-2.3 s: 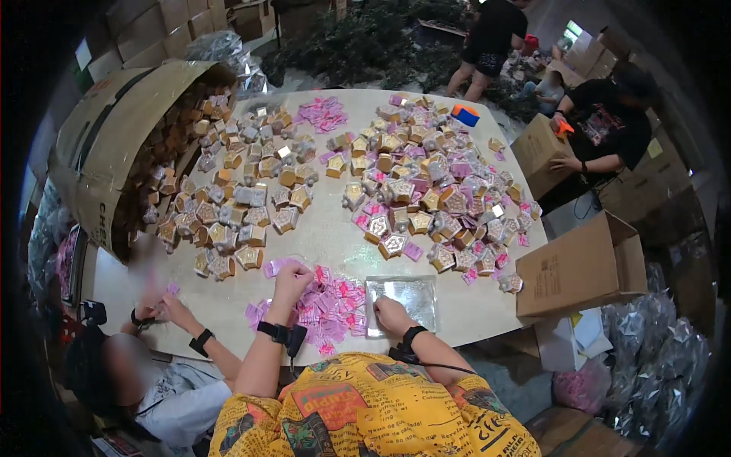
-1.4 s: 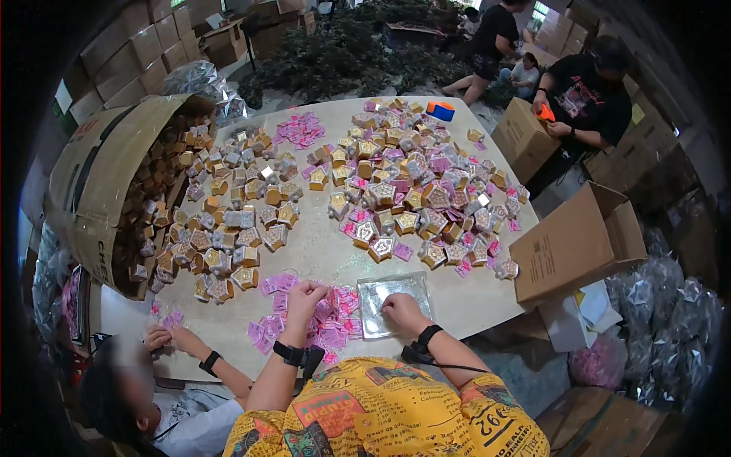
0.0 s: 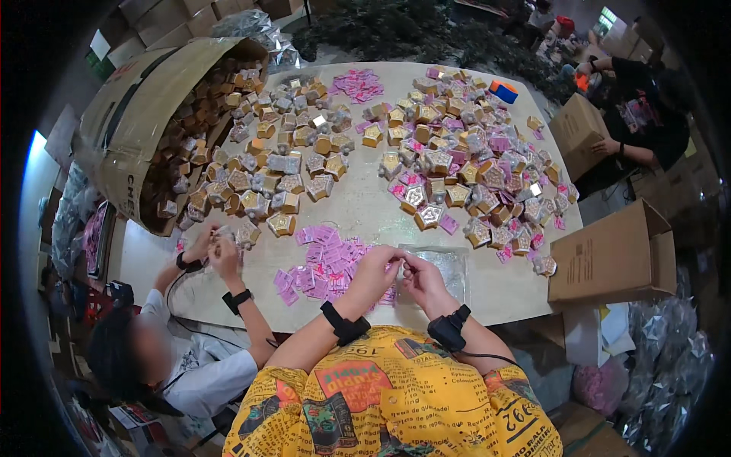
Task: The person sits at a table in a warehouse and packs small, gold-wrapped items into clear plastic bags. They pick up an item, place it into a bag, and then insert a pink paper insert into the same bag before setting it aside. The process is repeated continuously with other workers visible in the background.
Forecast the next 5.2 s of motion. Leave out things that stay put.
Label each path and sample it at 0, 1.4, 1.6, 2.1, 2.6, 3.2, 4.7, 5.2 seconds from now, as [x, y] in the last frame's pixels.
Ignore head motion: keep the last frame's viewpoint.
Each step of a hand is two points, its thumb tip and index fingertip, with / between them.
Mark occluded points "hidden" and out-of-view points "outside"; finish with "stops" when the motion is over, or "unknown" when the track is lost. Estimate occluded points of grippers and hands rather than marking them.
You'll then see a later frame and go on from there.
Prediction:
gold pentagonal lantern ornament: [319, 187] [319, 187] [319, 187] [319, 187] [320, 185] [354, 191] [354, 226] [371, 247]
pink paper tag: [397, 272] [388, 255] [387, 247] hidden hidden hidden hidden hidden
left hand: [400, 263]/[401, 256] [381, 242]/[383, 236] [382, 237]/[376, 235] [382, 238]/[380, 240] [328, 197]/[321, 186] [366, 218]/[352, 189] [367, 235]/[358, 210] [379, 257]/[373, 231]
right hand: [410, 255]/[405, 259] [393, 245]/[392, 249] [390, 236]/[390, 240] [391, 235]/[389, 231] [402, 230]/[402, 227] [381, 203]/[379, 199] [385, 225]/[387, 223] [395, 244]/[402, 244]

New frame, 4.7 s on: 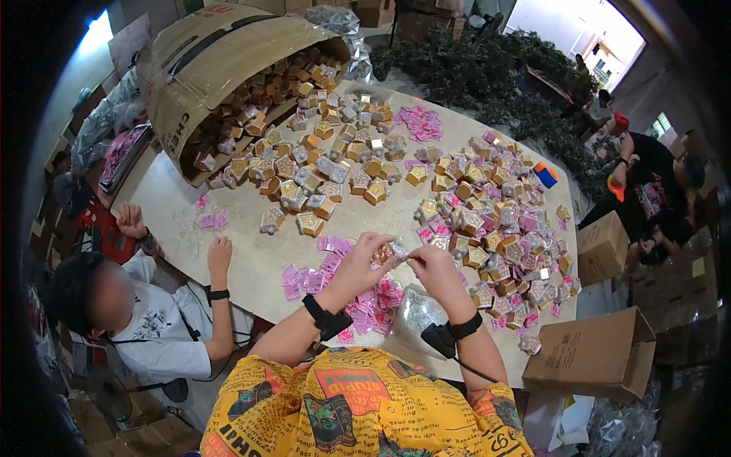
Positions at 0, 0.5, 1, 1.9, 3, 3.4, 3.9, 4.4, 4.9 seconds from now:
gold pentagonal lantern ornament: [389, 252] [396, 276] [399, 284] [444, 241] hidden hidden hidden hidden hidden
pink paper tag: hidden hidden hidden hidden [384, 284] [390, 286] [392, 291] [403, 297] [402, 295]
left hand: [392, 264]/[392, 239] [395, 287]/[398, 262] [392, 297]/[401, 271] [378, 291]/[378, 268] [383, 280]/[378, 277] [395, 279]/[394, 281] [398, 283]/[396, 286] [414, 287]/[415, 291] [410, 283]/[410, 287]
right hand: [411, 261]/[413, 260] [412, 281]/[418, 283] [414, 290]/[414, 289] [453, 237]/[455, 238] [433, 318]/[435, 319] [436, 297]/[434, 302] [425, 317]/[430, 319] [445, 295]/[449, 301] [436, 304]/[437, 312]

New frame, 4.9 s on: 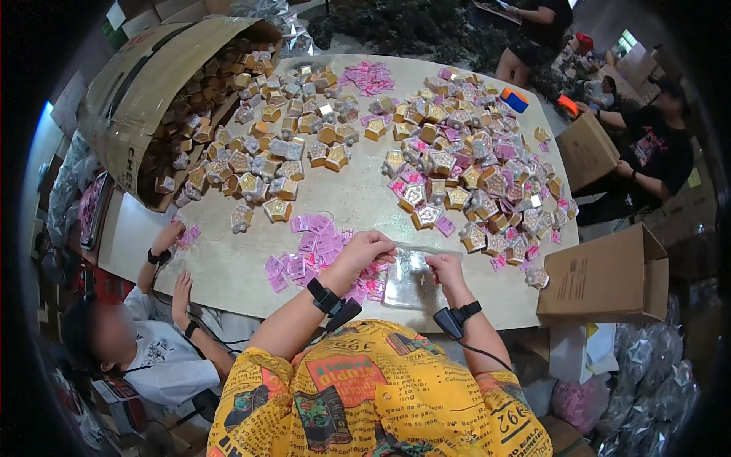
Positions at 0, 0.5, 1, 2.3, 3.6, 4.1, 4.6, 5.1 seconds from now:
gold pentagonal lantern ornament: [336, 158] [336, 158] [336, 158] [336, 158] [342, 149] [343, 170] [378, 180] [376, 198]
pink paper tag: [386, 257] [393, 259] [393, 260] [393, 267] hidden hidden [411, 176] hidden
left hand: [391, 243]/[392, 247] [395, 244]/[402, 246] [394, 250]/[400, 251] [392, 259]/[395, 249] [349, 161]/[340, 149] [346, 177]/[336, 164] [378, 197]/[367, 176] [379, 218]/[371, 188]
right hand: [426, 258]/[430, 266] [419, 246]/[419, 251] [412, 245]/[413, 248] [401, 251]/[392, 251] [400, 231]/[402, 229] [401, 235]/[400, 233] [408, 194]/[408, 187] [407, 207]/[410, 207]

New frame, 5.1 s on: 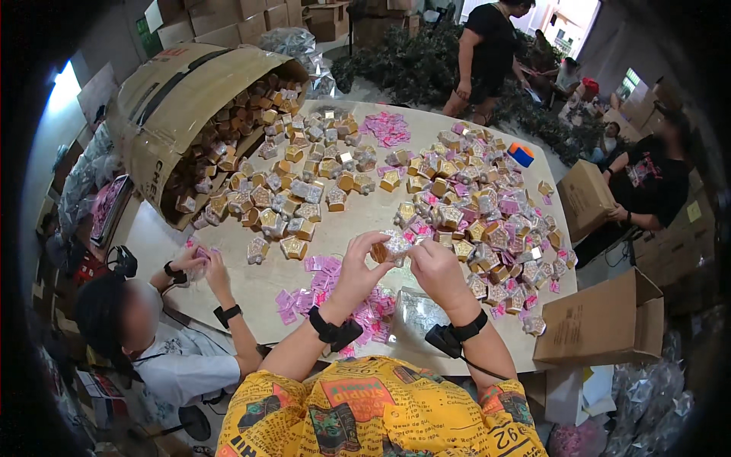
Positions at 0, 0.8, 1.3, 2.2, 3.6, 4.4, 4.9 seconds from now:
gold pentagonal lantern ornament: [389, 248] [384, 255] [391, 256] [389, 281] hidden hidden hidden
pink paper tag: hidden hidden hidden hidden [359, 290] [380, 274] [395, 287]
left hand: [390, 266]/[385, 238] [388, 269]/[385, 245] [388, 271]/[388, 248] [386, 293]/[383, 268] [360, 300]/[361, 292] [384, 274]/[381, 264] [396, 278]/[395, 274]
right hand: [416, 258]/[419, 258] [413, 264]/[416, 266] [410, 266]/[413, 263] [396, 282]/[401, 285] [420, 322]/[422, 322] [426, 298]/[426, 296] [397, 307]/[398, 300]

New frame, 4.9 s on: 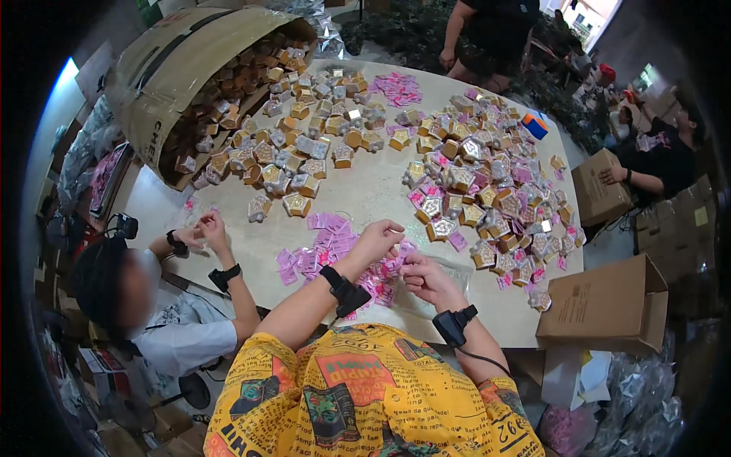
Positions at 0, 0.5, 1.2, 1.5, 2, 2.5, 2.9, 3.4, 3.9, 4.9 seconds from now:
gold pentagonal lantern ornament: [343, 155] [343, 155] [343, 155] [343, 155] [343, 155] [343, 155] [343, 155] [343, 155] [343, 155] [328, 164]
pink paper tag: [402, 248] [398, 264] [398, 262] [399, 267] [396, 269] [396, 271] [404, 267] hidden hidden hidden
left hand: [403, 238]/[402, 234] [402, 251]/[398, 250] [400, 248]/[398, 250] [394, 265]/[394, 260] [391, 265]/[392, 262] [394, 259]/[397, 263] [394, 256]/[401, 247] [403, 230]/[403, 226] [402, 212]/[398, 218] [342, 184]/[344, 178]
right hand: [403, 268]/[405, 261] [408, 256]/[417, 256] [412, 250]/[410, 249] [407, 259]/[405, 260] [402, 263]/[400, 265] [405, 258]/[402, 258] [407, 255]/[405, 259] [411, 233]/[411, 239] [409, 223]/[411, 220] [419, 236]/[421, 234]

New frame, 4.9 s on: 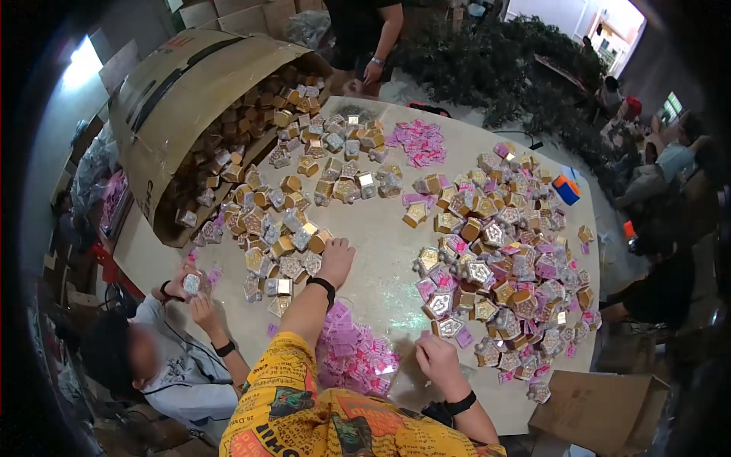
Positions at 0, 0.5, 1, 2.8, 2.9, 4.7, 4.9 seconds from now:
gold pentagonal lantern ornament: [331, 242] [370, 285] [375, 319] [374, 332] stops
left hand: [348, 259]/[350, 252] [347, 273]/[360, 266] [362, 297]/[379, 291] [380, 315]/[383, 311] [380, 315]/[383, 311] [387, 322]/[378, 315] [388, 324]/[380, 316]
right hand: [419, 348]/[421, 346] [428, 346]/[428, 343] [408, 350]/[409, 347] [401, 343]/[407, 345] stops

